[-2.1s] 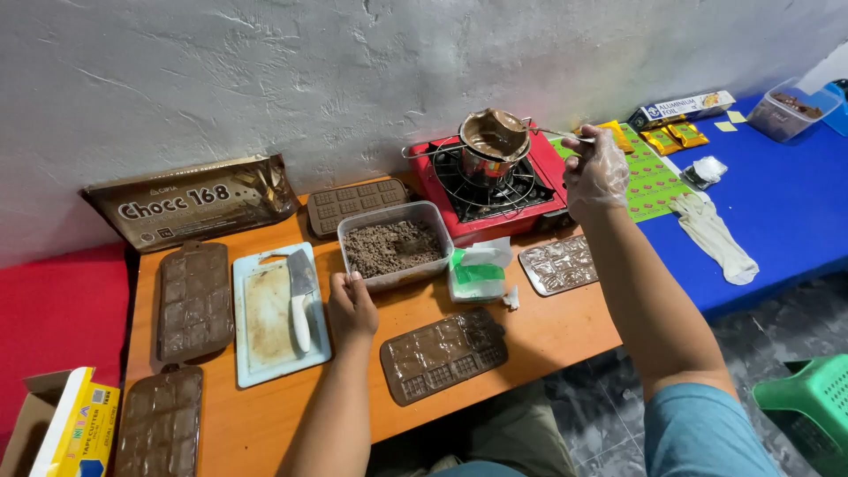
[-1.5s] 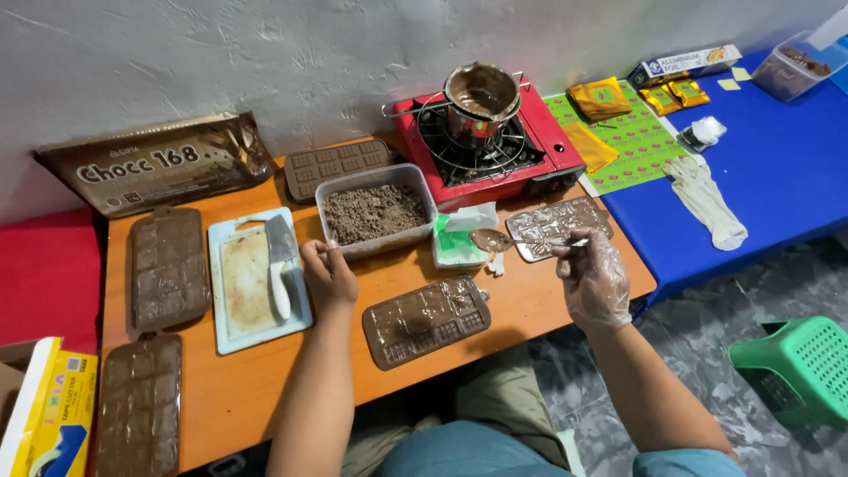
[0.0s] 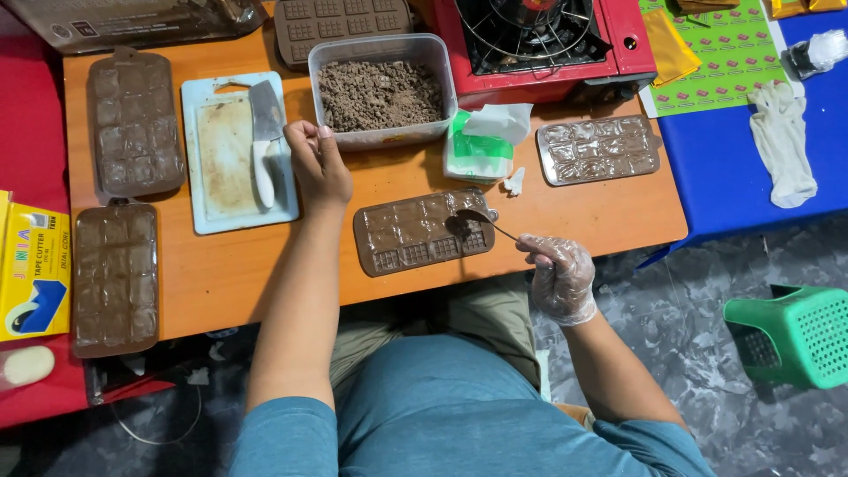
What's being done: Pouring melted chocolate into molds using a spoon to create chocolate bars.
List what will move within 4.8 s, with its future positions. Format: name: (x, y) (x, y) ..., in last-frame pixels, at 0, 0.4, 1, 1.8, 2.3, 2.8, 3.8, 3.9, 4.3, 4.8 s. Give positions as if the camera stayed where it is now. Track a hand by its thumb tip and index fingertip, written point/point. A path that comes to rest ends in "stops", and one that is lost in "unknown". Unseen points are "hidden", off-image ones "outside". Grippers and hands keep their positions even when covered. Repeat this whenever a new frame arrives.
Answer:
right hand: (538, 262)/(520, 242) (550, 262)/(532, 242) (549, 265)/(533, 245) (543, 270)/(528, 252) (539, 275)/(529, 260) (541, 272)/(529, 255) (529, 287)/(517, 262) (532, 288)/(519, 264) (528, 284)/(517, 262) (512, 272)/(499, 252)

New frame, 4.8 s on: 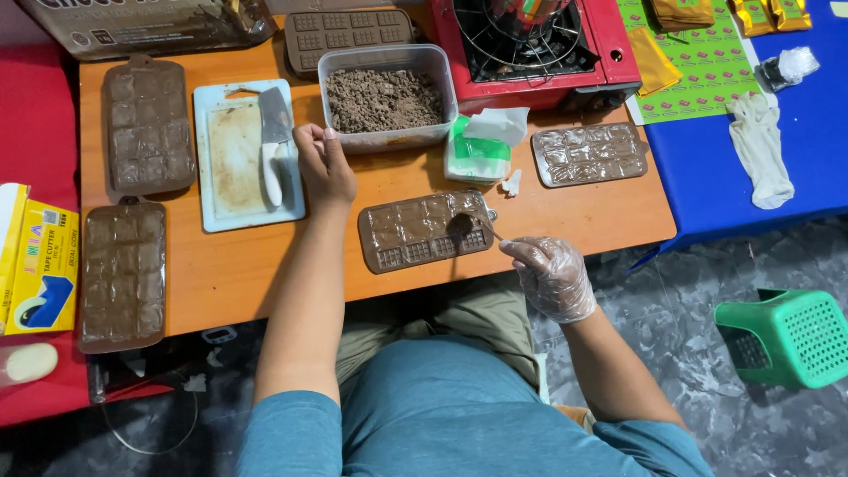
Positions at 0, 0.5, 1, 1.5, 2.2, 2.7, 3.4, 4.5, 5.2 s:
metal spoon: (485, 227) (477, 227) (486, 231) (492, 232) (497, 232) (499, 234) (501, 235) (507, 228) (505, 224)
right hand: (512, 263)/(499, 245) (510, 266)/(497, 248) (517, 272)/(504, 252) (526, 277)/(514, 256) (532, 273)/(520, 255) (525, 269)/(516, 254) (526, 262)/(522, 253) (539, 254)/(533, 248) (534, 251)/(527, 244)

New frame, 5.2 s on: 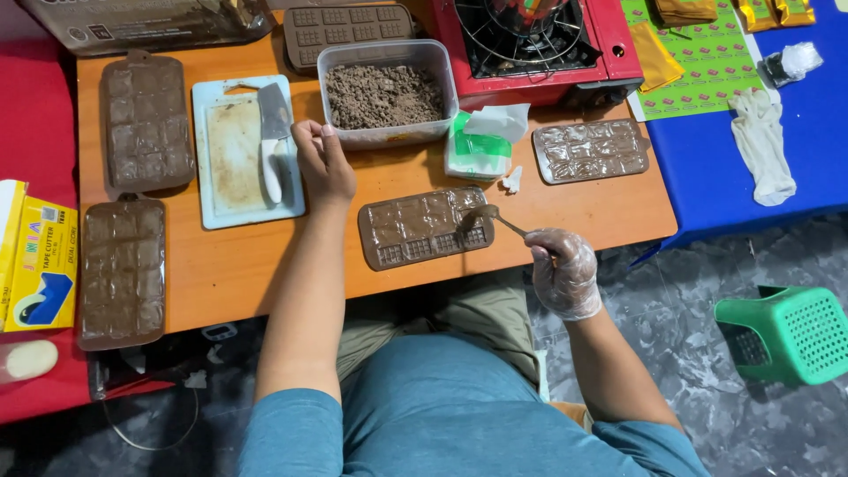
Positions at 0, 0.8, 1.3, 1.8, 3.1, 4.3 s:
metal spoon: (505, 221) (492, 228) (491, 222) (492, 220) outside outside
right hand: (534, 248)/(528, 241) (522, 252)/(516, 245) (520, 254)/(514, 243) (523, 250)/(518, 243) (678, 14)/(683, 13) outside

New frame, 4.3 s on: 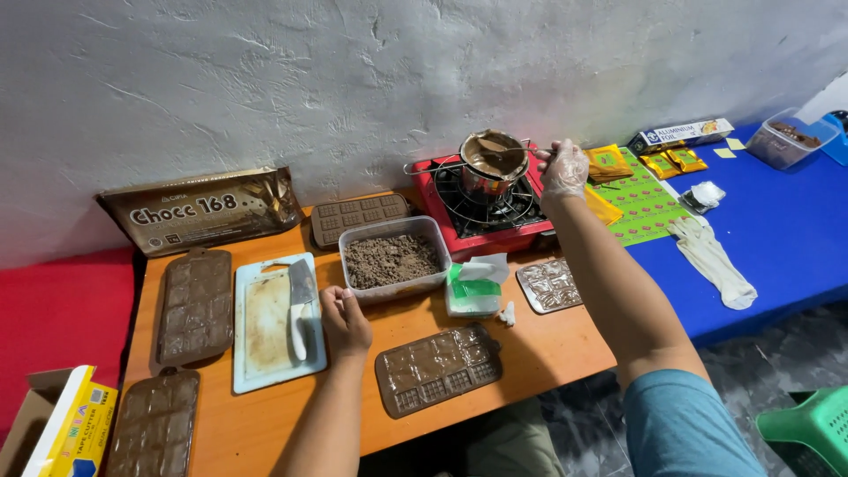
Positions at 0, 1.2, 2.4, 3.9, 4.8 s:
metal spoon: (517, 150) (526, 150) (533, 203) (492, 370) (498, 372)
right hand: (562, 141)/(555, 144) (570, 158)/(565, 156) (589, 207)/(586, 211) (520, 404)/(515, 394) (530, 405)/(520, 396)

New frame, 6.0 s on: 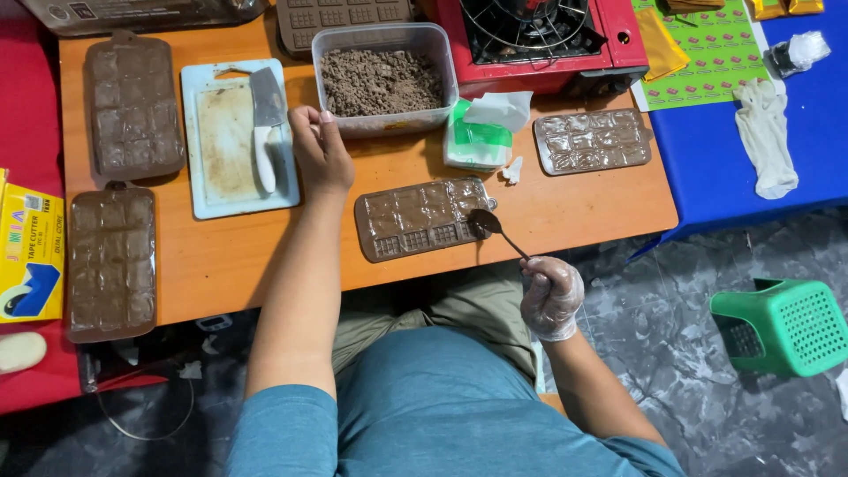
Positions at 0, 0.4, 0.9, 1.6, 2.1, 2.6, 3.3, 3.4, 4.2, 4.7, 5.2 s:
metal spoon: (505, 236) (510, 230) (502, 230) (508, 228) (512, 219) (481, 219) (480, 222) (490, 219) (513, 221) (500, 218) (526, 200)
right hand: (540, 275)/(529, 263) (539, 275)/(530, 262) (528, 282)/(521, 269) (529, 275)/(524, 261) (534, 264)/(528, 252) (507, 260)/(501, 250) (513, 262)/(505, 251) (525, 264)/(515, 252) (547, 289)/(537, 262) (548, 255)/(532, 243) (586, 214)/(573, 215)

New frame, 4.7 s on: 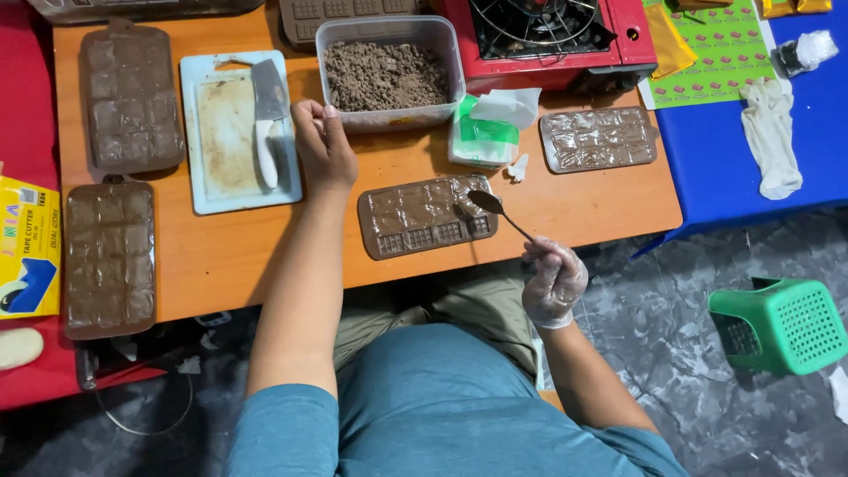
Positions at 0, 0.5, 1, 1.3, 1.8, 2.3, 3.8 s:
metal spoon: (506, 219) (530, 200) (531, 206) (530, 217) (505, 234) (495, 224) (525, 215)
right hand: (554, 257)/(538, 245) (591, 215)/(578, 216) (601, 218)/(583, 222) (582, 245)/(563, 244) (543, 273)/(528, 257) (528, 264)/(515, 248) (584, 248)/(565, 247)

